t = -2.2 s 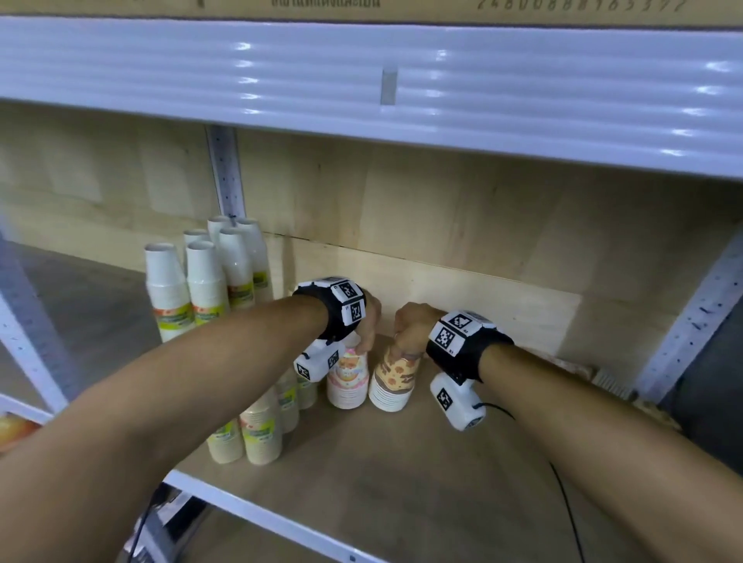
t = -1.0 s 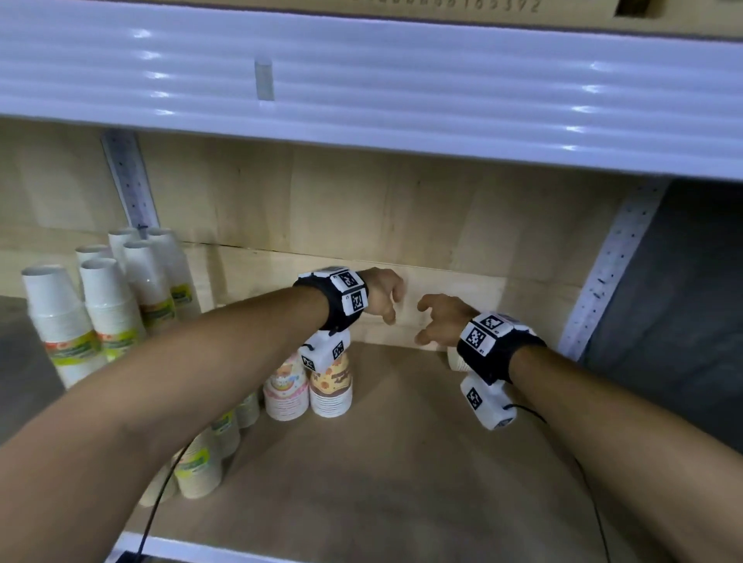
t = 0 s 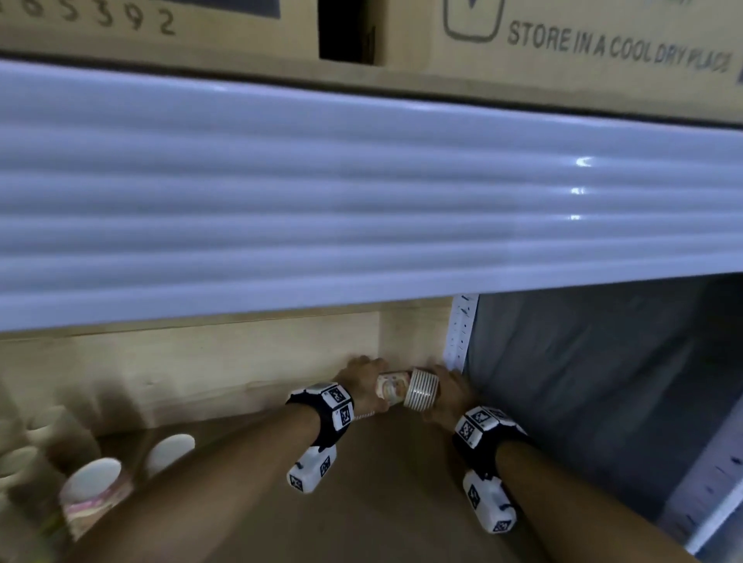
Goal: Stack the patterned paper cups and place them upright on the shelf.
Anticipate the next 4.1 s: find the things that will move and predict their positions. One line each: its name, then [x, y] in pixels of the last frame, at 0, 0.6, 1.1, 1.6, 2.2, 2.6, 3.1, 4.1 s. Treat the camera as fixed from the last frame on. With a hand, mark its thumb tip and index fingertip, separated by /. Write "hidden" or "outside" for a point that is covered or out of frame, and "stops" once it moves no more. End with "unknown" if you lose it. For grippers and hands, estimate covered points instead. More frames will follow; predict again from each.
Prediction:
pink patterned paper cup stack: [390, 388] [391, 392] [386, 390] [356, 387] [350, 423] [347, 436] [347, 445] [339, 400]
brown patterned paper cup stack: [427, 391] [428, 394] [427, 398] [413, 402] [394, 449] [393, 458] [394, 462] [383, 402]
left hand: [389, 407]/[386, 367] [385, 410]/[383, 376] [381, 418]/[374, 378] [365, 409]/[348, 361] [359, 440]/[343, 391] [355, 422]/[349, 374] [358, 408]/[366, 376] [351, 372]/[346, 343]
right hand: [417, 409]/[428, 370] [438, 401]/[444, 372] [434, 418]/[446, 376] [419, 401]/[430, 377] [379, 407]/[391, 389] [373, 398]/[392, 378] [364, 395]/[394, 374] [375, 363]/[373, 350]

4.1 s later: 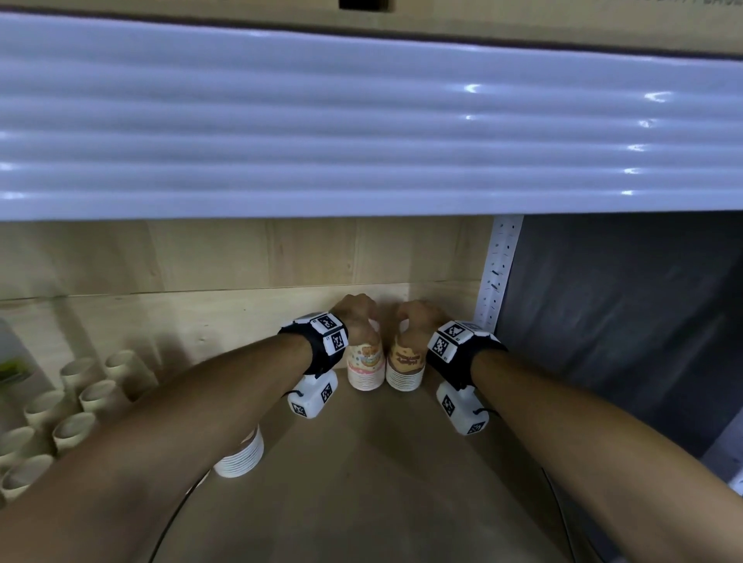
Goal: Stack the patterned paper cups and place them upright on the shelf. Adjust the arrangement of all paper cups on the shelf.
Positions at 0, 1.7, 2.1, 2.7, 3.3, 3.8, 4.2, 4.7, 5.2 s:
pink patterned paper cup stack: [162, 432] [162, 432] [169, 442] [181, 461] [316, 415] [365, 407] [372, 403] [373, 408] [295, 472]
brown patterned paper cup stack: [240, 453] [240, 453] [210, 455] [230, 454] [373, 421] [418, 408] [419, 404] [421, 411] [326, 505]
pink patterned paper cup stack: [366, 361] [322, 385] stops
left hand: [378, 339]/[375, 312] [191, 398]/[195, 374] unknown
right hand: [402, 331]/[400, 320] [231, 394]/[223, 356] [220, 415]/[190, 392] [238, 414]/[219, 385] [368, 381]/[363, 357] [409, 368]/[401, 344] [412, 361]/[407, 347] [407, 356]/[411, 350] [329, 340]/[335, 316]

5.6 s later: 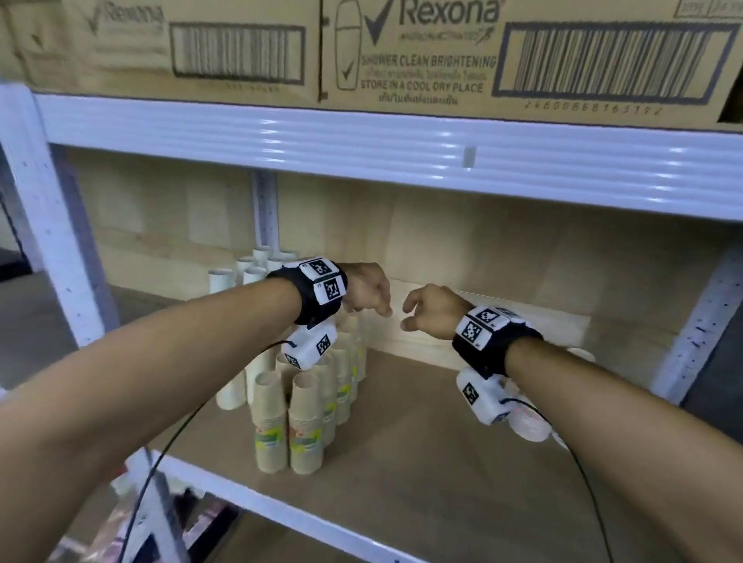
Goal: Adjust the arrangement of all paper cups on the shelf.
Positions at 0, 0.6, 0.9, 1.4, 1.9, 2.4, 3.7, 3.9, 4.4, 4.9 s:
tan paper cup stack with label: [269, 425] [264, 429] [264, 431] [265, 431] [292, 429] [381, 375] [425, 338] [424, 337] stops
tan paper cup stack with label: [305, 427] [301, 430] [300, 432] [301, 432] [348, 434] [419, 401] [446, 346] [446, 345] [447, 339] [447, 339]
left hand: [391, 313]/[385, 309] [269, 376]/[270, 366] [272, 387]/[277, 373] [276, 389]/[281, 378] [302, 379]/[305, 372] [385, 334]/[391, 331] [436, 309]/[432, 309] [432, 307]/[430, 308] [417, 301]/[417, 287] [328, 319]/[327, 316]
right hand: [399, 325]/[403, 313] [286, 381]/[287, 366] [289, 396]/[294, 379] [293, 397]/[300, 384] [340, 389]/[343, 383] [420, 364]/[421, 354] [452, 320]/[455, 320] [452, 318]/[454, 320] [437, 309]/[436, 300] [340, 329]/[344, 322]

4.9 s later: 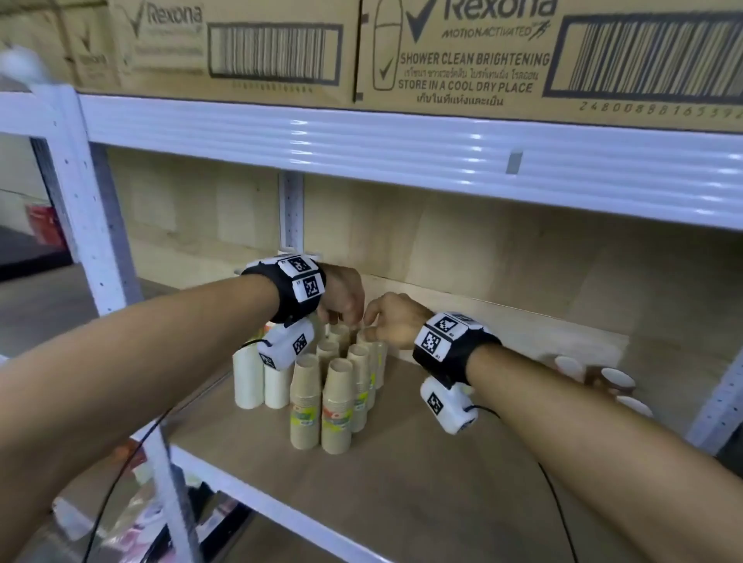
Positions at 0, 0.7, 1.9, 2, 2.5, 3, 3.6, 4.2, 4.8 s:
tan paper cup stack with label: [304, 404] [301, 410] [376, 415] [391, 407] [439, 365] [444, 363] stops
tan paper cup stack with label: [337, 409] [332, 416] [413, 418] [432, 412] [493, 384] [499, 363] [496, 358] stops
left hand: [349, 325]/[349, 321] [312, 369]/[312, 361] [386, 370]/[390, 364] [401, 363]/[406, 356] [450, 338]/[454, 328] [456, 338]/[459, 329] [456, 338]/[454, 332] [448, 323]/[452, 307] [356, 316]/[356, 309]
right hand: [361, 335]/[366, 329] [327, 380]/[335, 368] [412, 379]/[421, 366] [433, 375]/[439, 364] [493, 355]/[498, 347] [507, 342]/[508, 335] [501, 338]/[504, 335] [484, 324]/[490, 305] [373, 330]/[378, 321]

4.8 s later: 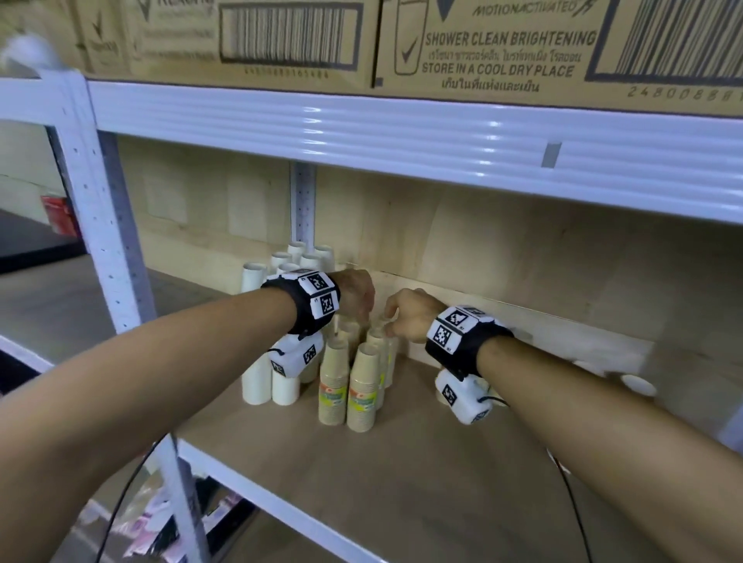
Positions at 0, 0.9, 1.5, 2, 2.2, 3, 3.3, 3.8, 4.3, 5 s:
tan paper cup stack with label: [333, 383] [328, 390] [409, 390] [479, 372] [489, 366] [498, 360] [480, 345] stops
tan paper cup stack with label: [362, 389] [358, 395] [449, 405] [518, 397] [522, 385] [522, 370] [506, 367] stops
tan paper cup stack with label: [347, 337] [347, 337] [347, 337] [347, 337] [347, 337] [347, 337] [347, 337] [347, 337] [347, 337] [340, 367]
left hand: [366, 315]/[366, 308] [339, 358]/[346, 347] [422, 351]/[429, 340] [485, 346]/[497, 337] [491, 344]/[502, 340] [497, 349]/[501, 342] [501, 343]/[496, 331] [412, 307]/[414, 290] [357, 324]/[360, 310] [351, 342]/[354, 325]
right hand: [382, 330]/[388, 321] [359, 364]/[372, 356] [447, 372]/[454, 359] [520, 368]/[525, 364] [523, 361]/[524, 358] [514, 358]/[516, 357] [515, 349]/[523, 348] [442, 317]/[449, 304] [369, 332]/[382, 320] [364, 349]/[372, 333]

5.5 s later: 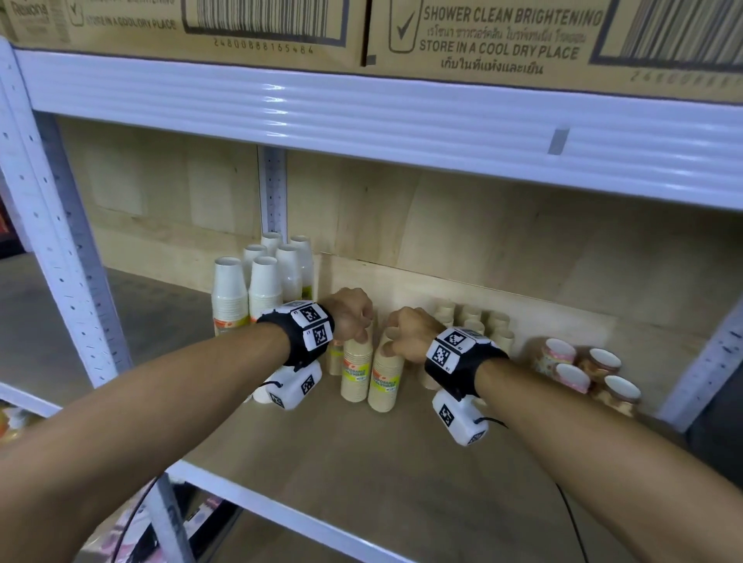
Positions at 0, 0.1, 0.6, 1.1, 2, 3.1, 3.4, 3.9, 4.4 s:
tan paper cup stack with label: [355, 367] [367, 369] [421, 372] [444, 369] [441, 373] [441, 373] hidden hidden hidden
tan paper cup stack with label: [385, 375] [398, 377] [459, 389] [473, 380] [460, 384] [460, 384] [460, 384] hidden hidden
tan paper cup stack with label: [336, 358] [336, 358] [336, 358] [336, 358] hidden [345, 344] [343, 343] [350, 358] [416, 397]
tan paper cup stack with label: [402, 323] [402, 323] [402, 323] [402, 323] hidden [382, 329] [382, 331] [404, 386] [491, 483]
left hand: [367, 338]/[369, 316] [377, 339]/[380, 318] [429, 344]/[428, 327] [448, 346]/[447, 332] [442, 322]/[437, 303] [349, 312]/[345, 308] [346, 313]/[344, 307] [357, 324]/[358, 313] [427, 359]/[425, 347]
right hand: [379, 350]/[389, 328] [393, 352]/[402, 331] [454, 357]/[471, 350] [464, 358]/[476, 351] [456, 326]/[465, 323] [358, 314]/[363, 315] [360, 318]/[360, 313] [379, 336]/[380, 326] [447, 378]/[450, 366]

